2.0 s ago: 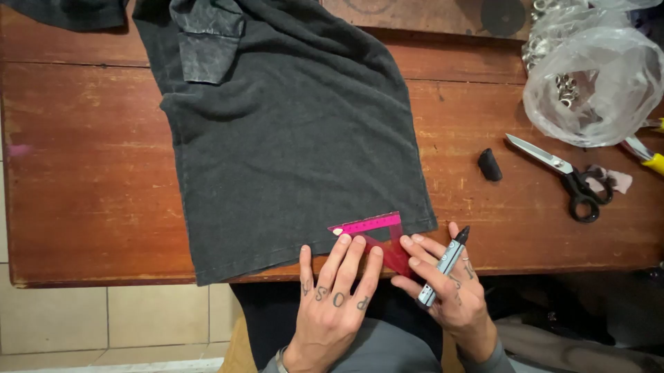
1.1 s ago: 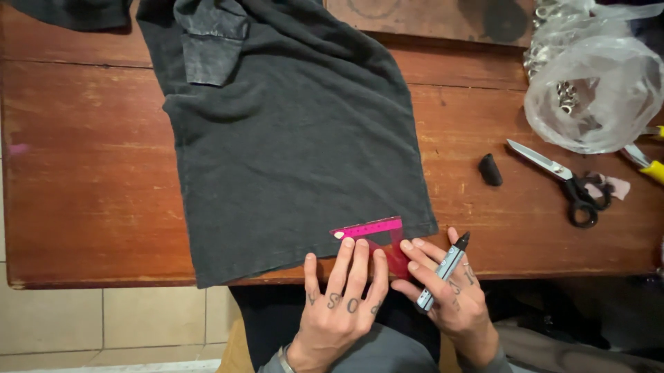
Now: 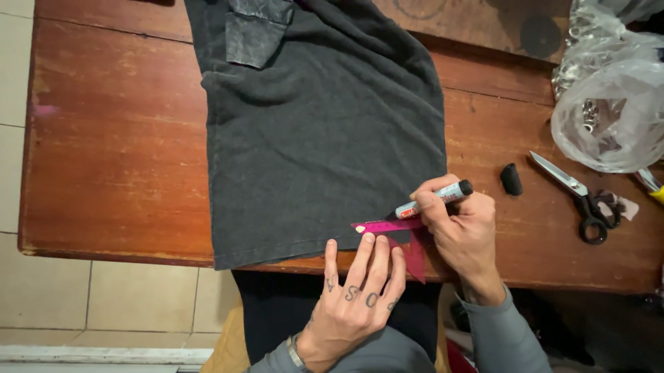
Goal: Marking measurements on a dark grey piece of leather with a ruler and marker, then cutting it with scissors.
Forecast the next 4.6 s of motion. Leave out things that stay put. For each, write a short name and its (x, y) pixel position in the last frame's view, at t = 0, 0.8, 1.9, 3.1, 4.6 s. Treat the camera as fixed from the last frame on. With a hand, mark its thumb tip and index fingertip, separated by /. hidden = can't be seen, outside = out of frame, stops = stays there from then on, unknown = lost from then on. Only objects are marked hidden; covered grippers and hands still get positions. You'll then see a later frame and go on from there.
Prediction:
pink triangular ruler: (400, 237) (395, 238) (378, 242) stops
black marker: (430, 201) (492, 229) (438, 278) (438, 283) (442, 287)
left hand: (392, 274)/(397, 250) (382, 276)/(389, 252) (358, 286)/(374, 258) (355, 288)/(371, 258) (362, 285)/(370, 258)
right hand: (422, 190)/(416, 198) (455, 238)/(461, 224) (391, 288)/(411, 274) (389, 294)/(411, 279) (398, 316)/(412, 282)

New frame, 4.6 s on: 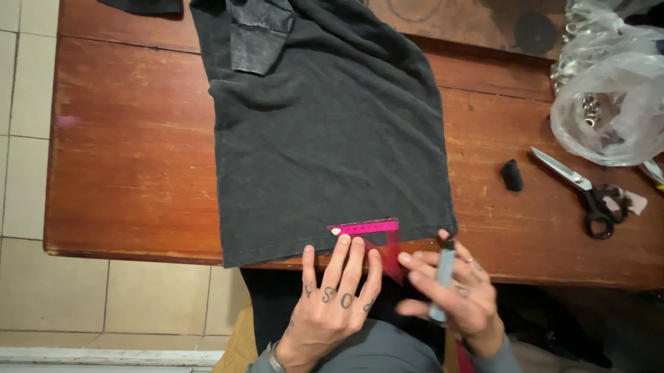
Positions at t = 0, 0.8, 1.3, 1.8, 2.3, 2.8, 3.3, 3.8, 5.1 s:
pink triangular ruler: (379, 237) (380, 237) (379, 238) (376, 239) (388, 214) (393, 268) (569, 215) (336, 116) (370, 219)
black marker: (443, 278) (409, 202) (404, 205) (443, 235) (488, 185) (440, 319) (617, 303) (402, 88) (411, 256)
dark grey shirt: (328, 133) (328, 133) (328, 133) (328, 133) (333, 107) (330, 124) (324, 121) (331, 124) (331, 124)
left hand: (364, 278)/(372, 251) (364, 276)/(372, 249) (364, 274)/(372, 250) (361, 289)/(378, 265) (310, 224)/(303, 173) (303, 263)/(301, 209) (357, 232)/(342, 165) (389, 212)/(397, 162) (342, 262)/(339, 235)
right hand: (400, 307)/(413, 274) (400, 191)/(399, 200) (392, 195)/(392, 202) (402, 258)/(409, 232) (447, 208)/(459, 179) (426, 308)/(412, 303) (574, 258)/(584, 272) (372, 123)/(384, 108) (389, 263)/(382, 246)

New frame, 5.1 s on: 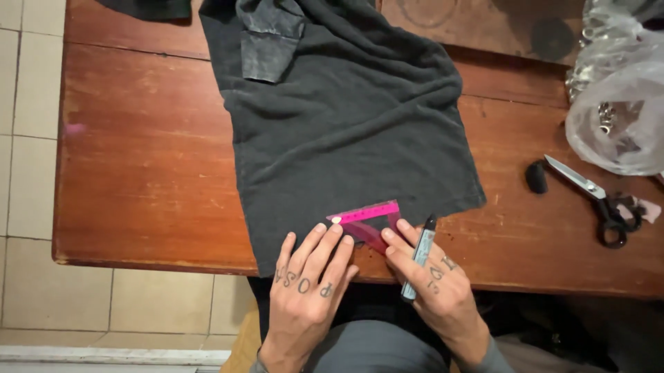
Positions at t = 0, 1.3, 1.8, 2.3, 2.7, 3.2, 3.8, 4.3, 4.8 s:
black marker: (419, 258) (438, 266) (435, 274) stops
left hand: (351, 265)/(348, 238) (356, 273)/(366, 238) (354, 274)/(365, 239) (354, 276)/(365, 240) (353, 274)/(365, 239) (363, 269)/(366, 238) stops
right hand: (396, 265)/(390, 248) (416, 275)/(407, 259) (404, 273)/(407, 261) (402, 275)/(406, 263) (402, 276)/(405, 265) (401, 275)/(406, 265) (401, 277)/(406, 268) (401, 278)/(406, 268) (408, 276)/(404, 265)

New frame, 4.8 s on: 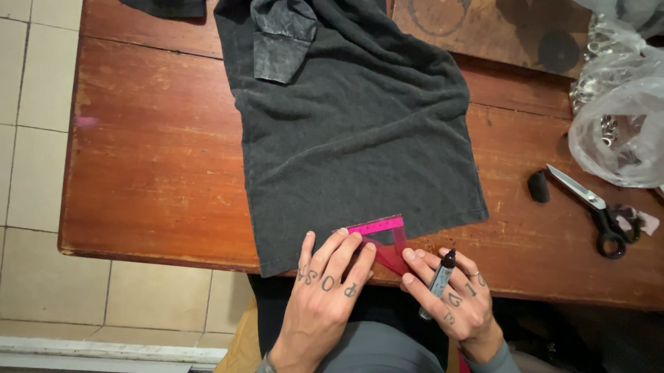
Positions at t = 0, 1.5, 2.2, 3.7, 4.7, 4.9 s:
pink triangular ruler: (384, 237) (386, 241) (374, 244) (360, 245) stops
black marker: (438, 284) (483, 270) (407, 207) (402, 294) stops
left hand: (366, 275)/(371, 245) (358, 280)/(370, 244) (354, 287)/(363, 248) (335, 287)/(343, 252) stops
right hand: (411, 283)/(408, 271) (446, 307)/(452, 247) (392, 201)/(392, 207) (385, 296)/(382, 281) (380, 288)/(381, 281) (379, 289)/(381, 282)

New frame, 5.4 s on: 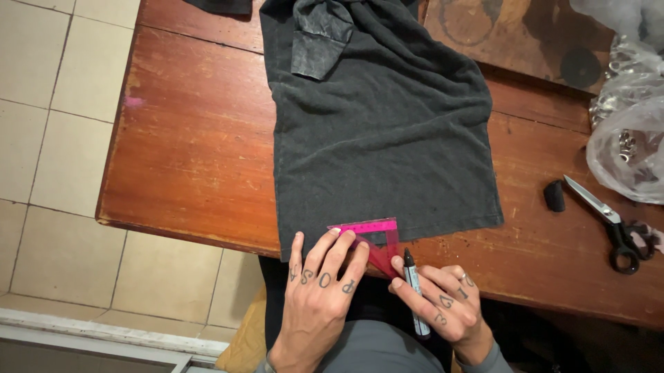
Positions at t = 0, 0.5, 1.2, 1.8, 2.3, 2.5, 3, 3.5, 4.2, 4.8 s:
black marker: (415, 293) (413, 292) (414, 296) (413, 293) (412, 296) (411, 297) (483, 232) (396, 203) (395, 209) (409, 297)
right hand: (400, 281)/(399, 273) (402, 278)/(396, 273) (400, 281)/(397, 277) (401, 282)/(396, 276) (401, 284)/(395, 279) (402, 283)/(396, 277) (473, 239)/(467, 214) (386, 199)/(388, 199) (379, 210)/(384, 205) (399, 292)/(387, 281)

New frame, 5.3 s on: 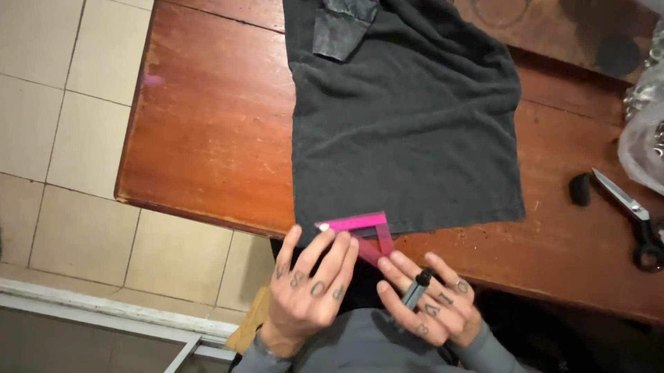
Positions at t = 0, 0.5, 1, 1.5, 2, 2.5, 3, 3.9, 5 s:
black marker: (412, 297) (407, 287) (406, 286) (405, 286) (404, 287) (403, 285) (404, 285) (403, 287) (448, 266)
right hand: (400, 293)/(382, 286) (392, 282)/(382, 273) (391, 283)/(381, 274) (391, 282)/(380, 273) (387, 281)/(378, 275) (387, 281)/(378, 273) (386, 283)/(377, 273) (385, 281)/(377, 274) (398, 300)/(401, 267)

